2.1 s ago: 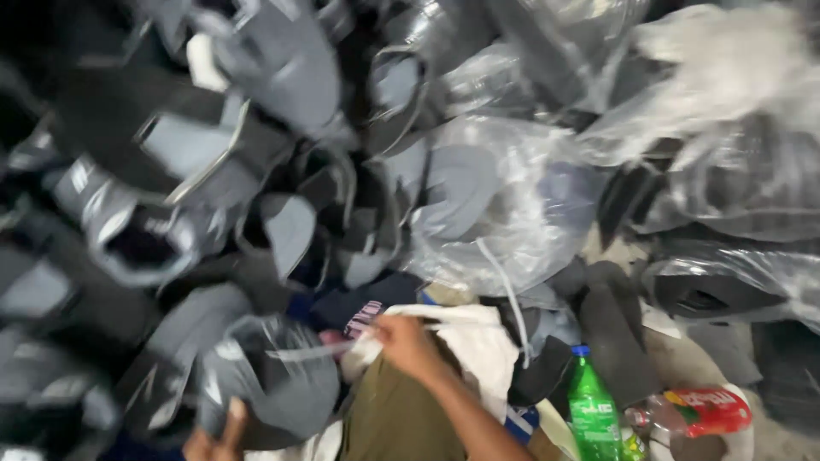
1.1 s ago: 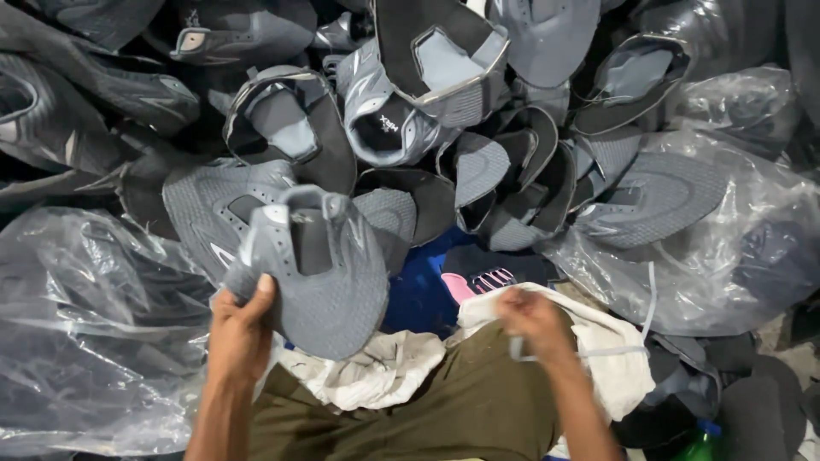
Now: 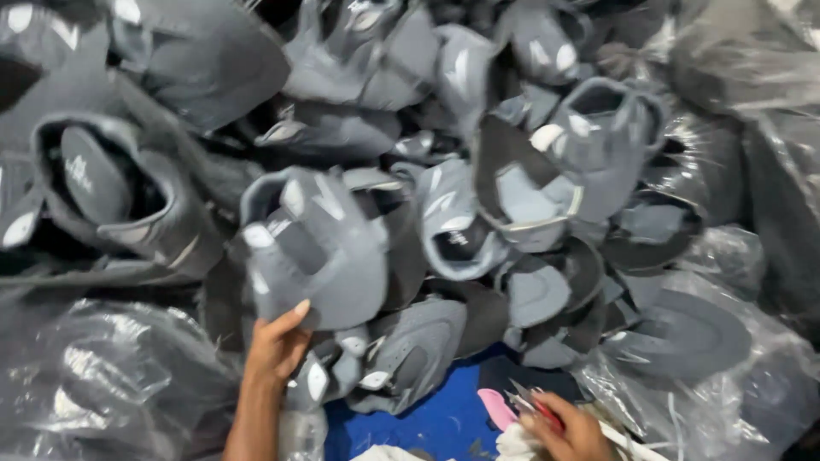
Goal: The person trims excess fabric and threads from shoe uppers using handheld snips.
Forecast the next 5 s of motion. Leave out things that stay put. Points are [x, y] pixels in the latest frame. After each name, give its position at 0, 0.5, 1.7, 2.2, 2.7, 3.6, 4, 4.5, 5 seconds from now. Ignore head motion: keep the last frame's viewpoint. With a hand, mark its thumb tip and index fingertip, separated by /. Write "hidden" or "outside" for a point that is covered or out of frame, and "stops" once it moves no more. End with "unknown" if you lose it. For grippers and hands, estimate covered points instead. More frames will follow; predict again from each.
grey knit shoe upper: [314, 250] [313, 258] [319, 269] [324, 268] [323, 272] [473, 374] [482, 388] [470, 369] [538, 323]
red-handled thread snips: [536, 407] [370, 271] [376, 290] [379, 297] [501, 409] [559, 406] [596, 394] [640, 394] [588, 336]
left hand: [303, 307]/[301, 275] [288, 308]/[306, 285] [288, 315]/[312, 293] [297, 320]/[317, 298] [302, 319]/[310, 296] [465, 450]/[450, 372] [475, 459]/[454, 376] [473, 455]/[455, 378] [534, 374]/[508, 306]
right hand: [524, 422]/[530, 400] [357, 284]/[366, 258] [371, 300]/[379, 287] [373, 305]/[379, 293] [505, 419]/[500, 393] [547, 431]/[559, 383] [584, 425]/[592, 371] [612, 406]/[611, 356] [556, 367]/[555, 334]

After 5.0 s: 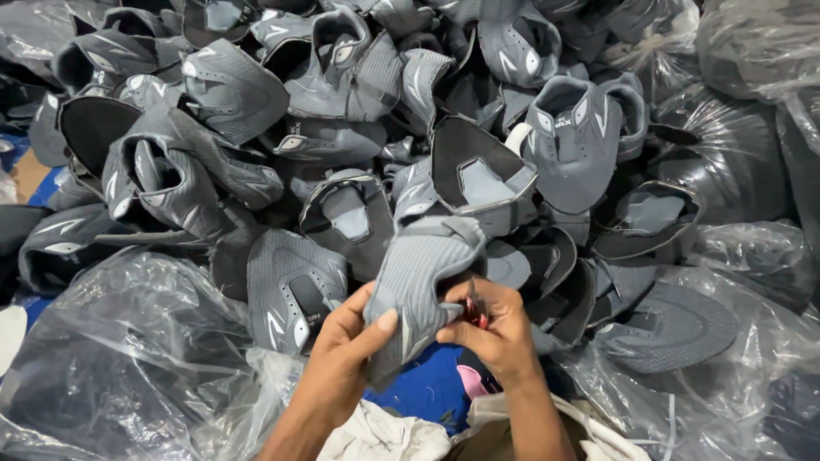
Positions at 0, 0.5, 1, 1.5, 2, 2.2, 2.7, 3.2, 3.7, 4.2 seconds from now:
grey knit shoe upper: [420, 292] [423, 271] [411, 300] [418, 275] [416, 299] [444, 289] [404, 344] [384, 311] [381, 308] [390, 315]
red-handled thread snips: [474, 307] [519, 301] [511, 329] [528, 342] [544, 354] [554, 360] [518, 373] [460, 357] [447, 370] [446, 362]
left hand: [390, 322]/[398, 279] [422, 348]/[421, 316] [417, 340]/[420, 317] [386, 324]/[390, 303] [323, 337]/[338, 310] [340, 334]/[339, 309] [360, 348]/[357, 303] [360, 338]/[355, 311] [373, 340]/[373, 328] [382, 352]/[383, 334]
right hand: [439, 329]/[449, 305] [478, 322]/[486, 273] [460, 355]/[472, 296] [457, 390]/[452, 366] [506, 362]/[513, 316] [502, 369]/[520, 340] [510, 352]/[500, 336] [442, 375]/[446, 333] [428, 373]/[449, 351] [421, 364]/[448, 355]

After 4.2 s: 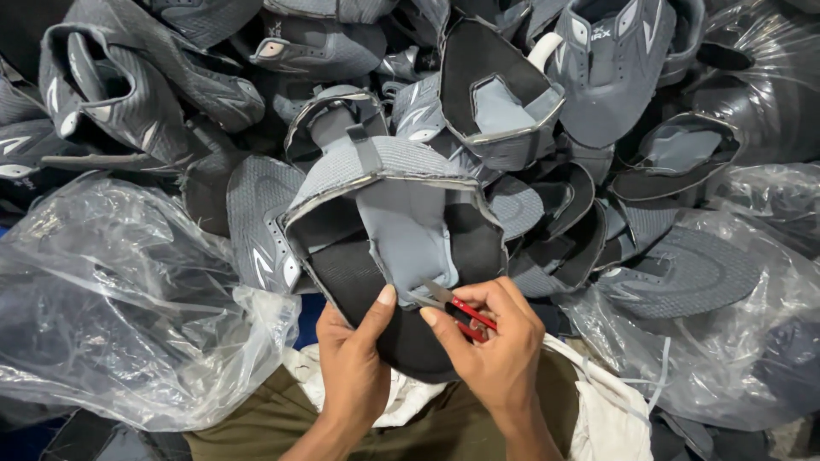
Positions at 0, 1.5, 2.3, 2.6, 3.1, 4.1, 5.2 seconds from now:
grey knit shoe upper: [395, 254] [390, 245] [393, 259] [395, 258] [399, 264] [404, 277] [402, 294]
red-handled thread snips: [456, 309] [542, 315] [497, 280] [496, 281] [505, 286] [503, 288] [478, 316]
left hand: [385, 294]/[386, 274] [371, 289]/[369, 271] [373, 296]/[370, 269] [377, 302]/[376, 277] [378, 303]/[376, 274] [373, 296]/[385, 276] [406, 312]/[406, 280]
right hand: [428, 310]/[458, 301] [501, 310]/[510, 318] [475, 288]/[499, 256] [474, 282]/[496, 262] [487, 285]/[502, 269] [480, 295]/[502, 269] [469, 323]/[473, 309]

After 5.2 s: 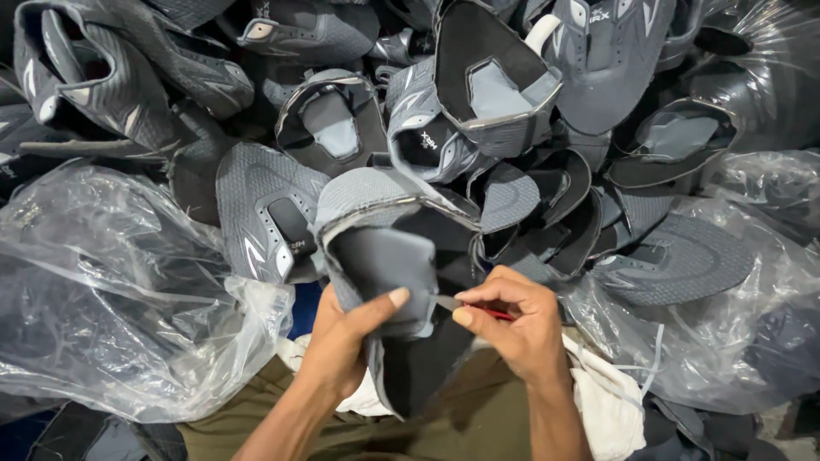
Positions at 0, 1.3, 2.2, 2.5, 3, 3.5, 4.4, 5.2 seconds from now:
grey knit shoe upper: [395, 284] [390, 291] [356, 260] [333, 251] [360, 262] [351, 271] [352, 281] [365, 293]
red-handled thread snips: [471, 307] [480, 314] [481, 331] [469, 313] [447, 331] [530, 308] [497, 291] [514, 287]
left hand: [399, 303]/[399, 270] [393, 294]/[394, 272] [341, 314]/[353, 304] [326, 313]/[330, 307] [353, 327]/[356, 314] [319, 335]/[331, 311] [320, 346]/[340, 320] [320, 336]/[331, 342]
right hand: [462, 314]/[467, 300] [461, 316]/[478, 291] [449, 332]/[461, 300] [475, 314]/[467, 293] [415, 337]/[434, 310] [495, 303]/[506, 293] [481, 291]/[504, 275] [509, 287]/[514, 274]

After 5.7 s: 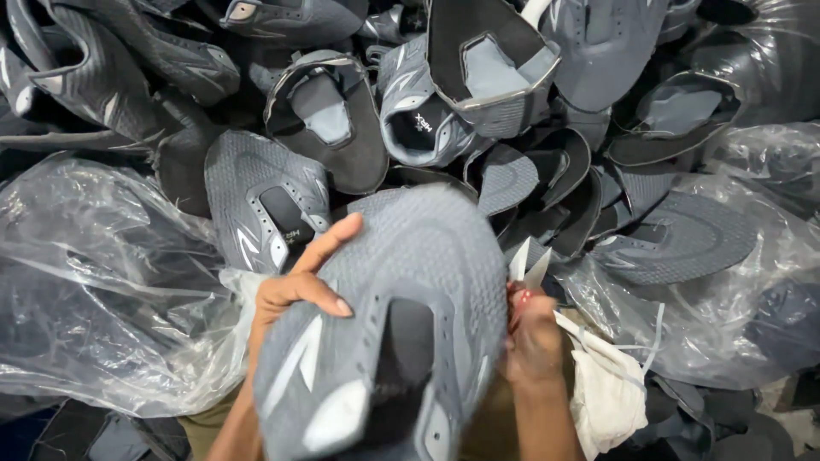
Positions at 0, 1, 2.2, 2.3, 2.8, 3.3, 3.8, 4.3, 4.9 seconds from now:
grey knit shoe upper: [384, 327] [381, 292] hidden hidden hidden hidden hidden hidden hidden
red-handled thread snips: [523, 284] [492, 274] [468, 309] [467, 315] [452, 301] [438, 290] [447, 303] [437, 339] [446, 337]
grey knit shoe upper: [266, 205] [266, 205] [266, 205] [266, 205] [283, 200] [339, 344] [369, 333] [376, 379] [388, 365]
left hand: [328, 318]/[344, 310] [339, 322]/[355, 281] [272, 221]/[267, 206] [278, 214]/[254, 194] [271, 202]/[263, 205] [292, 337]/[297, 317] [341, 316]/[331, 298] [402, 345]/[377, 339] [405, 361]/[381, 328]
right hand: [522, 287]/[507, 281] [472, 294]/[472, 278] [456, 306]/[442, 312] [456, 312]/[442, 317] [437, 306]/[426, 312] [418, 296]/[409, 276] [422, 316]/[419, 309] [418, 340]/[416, 342] [432, 343]/[435, 336]

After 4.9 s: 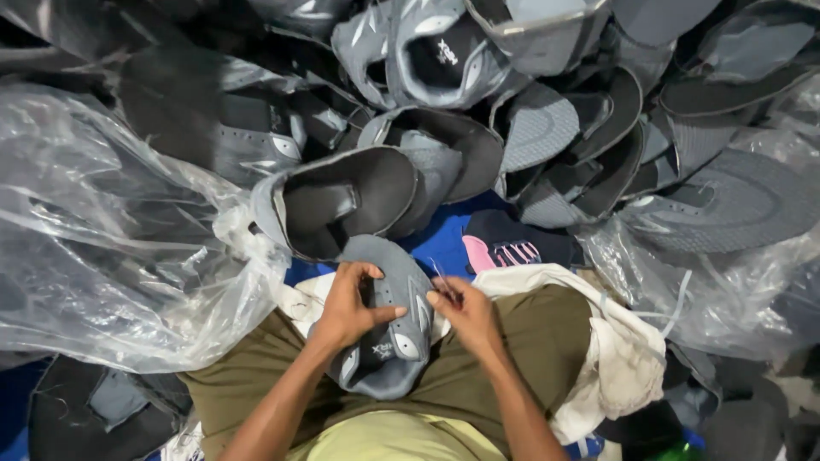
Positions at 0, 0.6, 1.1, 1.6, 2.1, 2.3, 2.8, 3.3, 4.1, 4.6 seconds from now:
red-handled thread snips: [447, 288] [406, 284] [427, 283] [437, 292] [476, 294] [412, 273] [408, 262] [483, 244] [459, 215] [472, 316]
grey knit shoe upper: [382, 320] [378, 312] [382, 302] [382, 300] [318, 244] [313, 243] [300, 240] [329, 244] [372, 280] [384, 216]
left hand: [402, 313]/[377, 278] [406, 307]/[376, 267] [339, 284]/[335, 271] [363, 294]/[363, 283] [269, 251]/[286, 227] [264, 243]/[282, 217] [254, 234]/[272, 206] [273, 233]/[294, 212] [342, 289]/[355, 245] [282, 244]/[383, 257]
right hand: [432, 295]/[436, 286] [399, 294]/[409, 279] [415, 291]/[428, 273] [425, 299]/[429, 283] [431, 305]/[435, 280] [376, 272]/[375, 245] [403, 267]/[413, 268] [454, 251]/[449, 227] [431, 256]/[430, 213] [467, 282]/[456, 253]

